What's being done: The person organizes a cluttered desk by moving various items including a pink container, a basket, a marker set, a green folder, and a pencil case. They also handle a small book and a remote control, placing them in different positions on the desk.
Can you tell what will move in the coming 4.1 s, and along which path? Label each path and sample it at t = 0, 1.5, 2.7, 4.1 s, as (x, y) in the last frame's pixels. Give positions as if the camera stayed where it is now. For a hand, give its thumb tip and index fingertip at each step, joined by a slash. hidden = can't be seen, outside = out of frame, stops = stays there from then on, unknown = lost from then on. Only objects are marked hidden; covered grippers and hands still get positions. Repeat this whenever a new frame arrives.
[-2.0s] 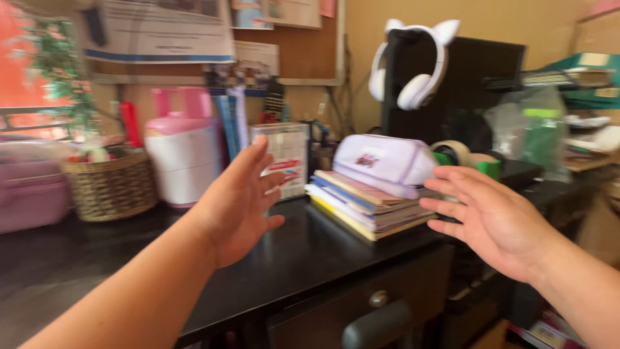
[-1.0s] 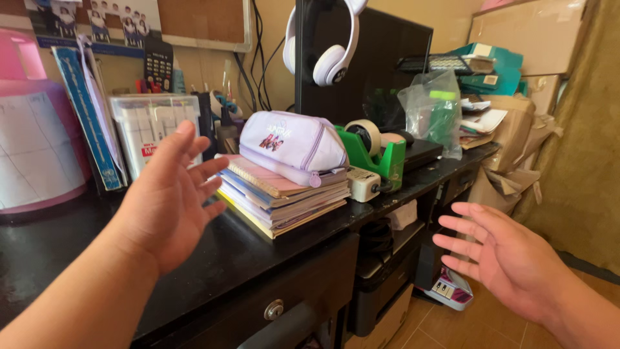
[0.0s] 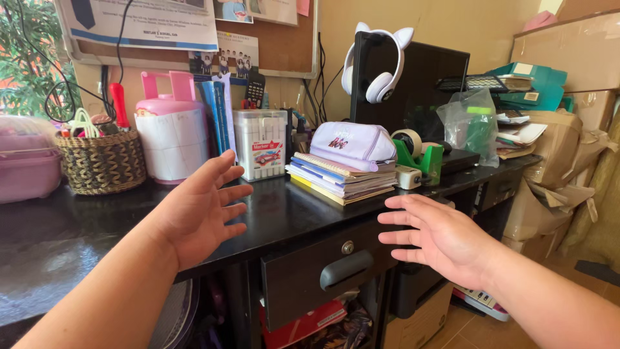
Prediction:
clear plastic marker set box: (262, 145) (262, 145) (259, 149) (141, 166)
left hand: (226, 156)/(240, 174) (186, 148)/(185, 163) (256, 144)/(264, 113) (199, 160)/(199, 147)
right hand: (406, 197)/(390, 205) (369, 177)/(366, 170) (300, 198)/(295, 179) (231, 114)/(229, 111)

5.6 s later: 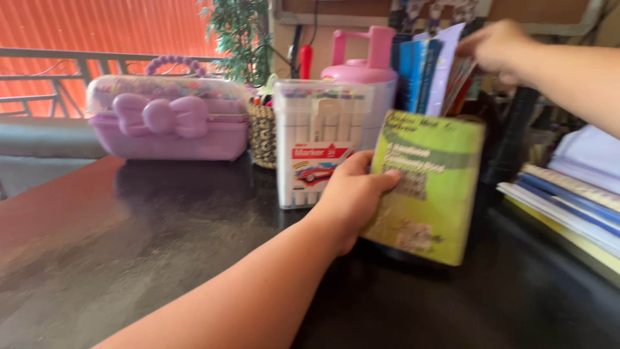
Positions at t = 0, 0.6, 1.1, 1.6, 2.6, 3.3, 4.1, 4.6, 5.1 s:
white-backed alphabet sticker sheet: hidden (611, 107) outside outside outside outside outside outside outside
left hand: (396, 171)/(397, 159) (474, 135)/(453, 138) outside outside outside/(582, 61) (551, 121)/(543, 99) outside/(562, 106) outside outside
right hand: (476, 54)/(455, 46) outside outside outside outside outside outside unknown

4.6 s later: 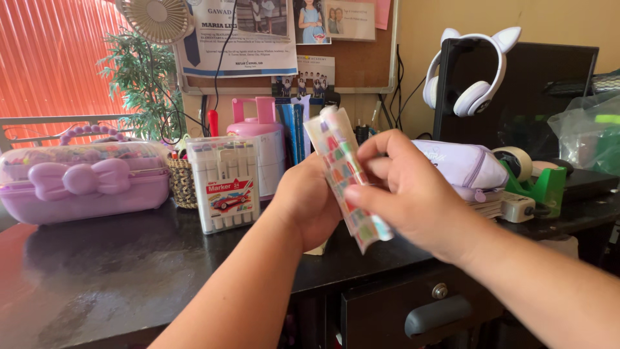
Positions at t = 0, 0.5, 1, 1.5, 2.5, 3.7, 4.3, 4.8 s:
white-backed alphabet sticker sheet: (347, 177) (351, 181) (363, 177) (387, 189) (377, 182) (410, 218) (395, 169) (417, 177)
left hand: (341, 150)/(365, 149) (356, 143)/(379, 158) (354, 153)/(381, 152) (365, 159)/(359, 139) (361, 166)/(351, 156) (359, 162)/(366, 170) (356, 161)/(366, 171) (356, 155)/(373, 152)
right hand: (353, 190)/(353, 164) (366, 160)/(362, 154) (394, 149)/(383, 162) (425, 150)/(413, 150) (414, 157)/(392, 152) (415, 145)/(406, 156) (421, 168)/(402, 157) (461, 154)/(447, 151)

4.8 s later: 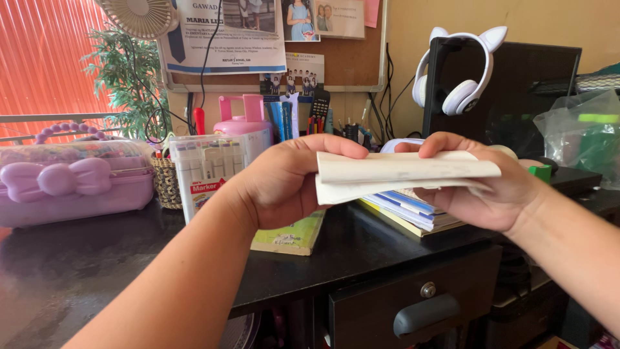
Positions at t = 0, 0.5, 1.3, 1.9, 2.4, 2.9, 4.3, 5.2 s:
small green paperback book: (292, 234) (292, 234) (292, 234) (292, 234) (292, 234) (292, 234) (289, 170) (311, 223)
white-backed alphabet sticker sheet: (402, 176) (380, 192) (376, 194) (335, 171) (306, 147) (308, 140) (418, 118) (349, 148)
left hand: (339, 154)/(357, 151) (349, 178)/(357, 146) (335, 158)/(343, 169) (288, 163)/(295, 175) (271, 147)/(275, 154) (271, 161)/(273, 169) (275, 174)/(269, 151) (344, 172)/(351, 169)
right hand: (445, 153)/(432, 150) (455, 132)/(406, 139) (369, 160)/(387, 181) (372, 151)/(369, 169) (349, 147)/(343, 154) (344, 131)/(337, 135) (458, 118)/(446, 128) (367, 123)/(358, 123)

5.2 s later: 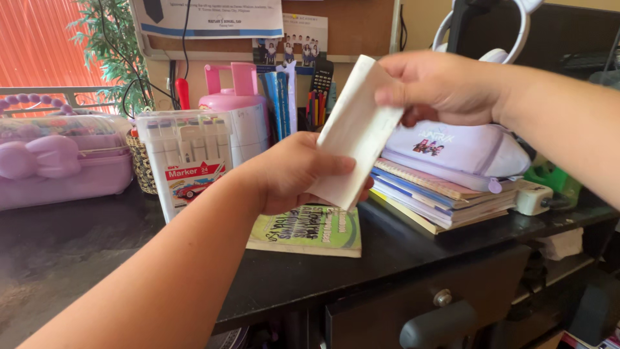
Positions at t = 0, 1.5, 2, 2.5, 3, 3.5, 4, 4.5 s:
small green paperback book: (306, 229) (306, 212) (304, 92) (310, 106) (315, 159) (305, 144) stops
white-backed alphabet sticker sheet: (356, 133) (344, 115) (348, 118) (319, 110) (330, 133) (337, 140) (355, 147) (361, 140)
left hand: (350, 165)/(358, 160) (297, 199)/(292, 196) (311, 123)/(294, 92) (311, 135)/(303, 110) (319, 128)/(315, 101) (299, 122)/(300, 111) (311, 114)/(323, 104) (321, 112)/(310, 101)
right hand: (382, 100)/(368, 101) (355, 99)/(353, 100) (358, 92)/(359, 93) (321, 98)/(312, 99) (336, 110)/(328, 114) (359, 114)/(349, 124) (381, 119)/(370, 130) (389, 111)/(377, 123)

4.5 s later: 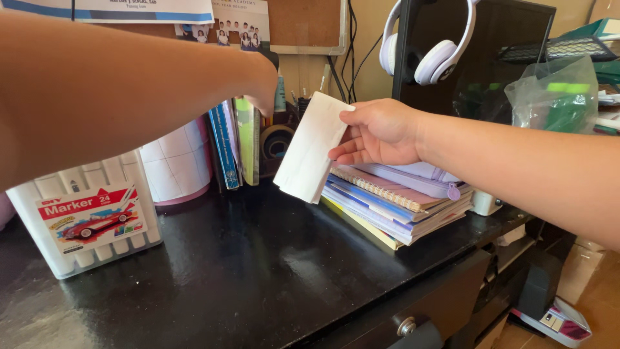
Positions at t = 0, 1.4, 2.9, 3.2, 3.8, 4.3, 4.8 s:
clear plastic marker set box: (91, 209) (91, 209) (91, 209) (91, 209) (173, 198) (273, 165) (283, 155)
left hand: (263, 113)/(249, 100) (247, 117)/(256, 107) (121, 136)/(159, 141) outside (135, 196)/(107, 188) (261, 163)/(244, 169) (266, 158)/(249, 148)
right hand: (343, 110)/(330, 125) (255, 132)/(244, 131) (239, 129)/(239, 136) (167, 116)/(177, 119) (200, 125)/(210, 145) (294, 147)/(291, 113) (305, 145)/(305, 110)

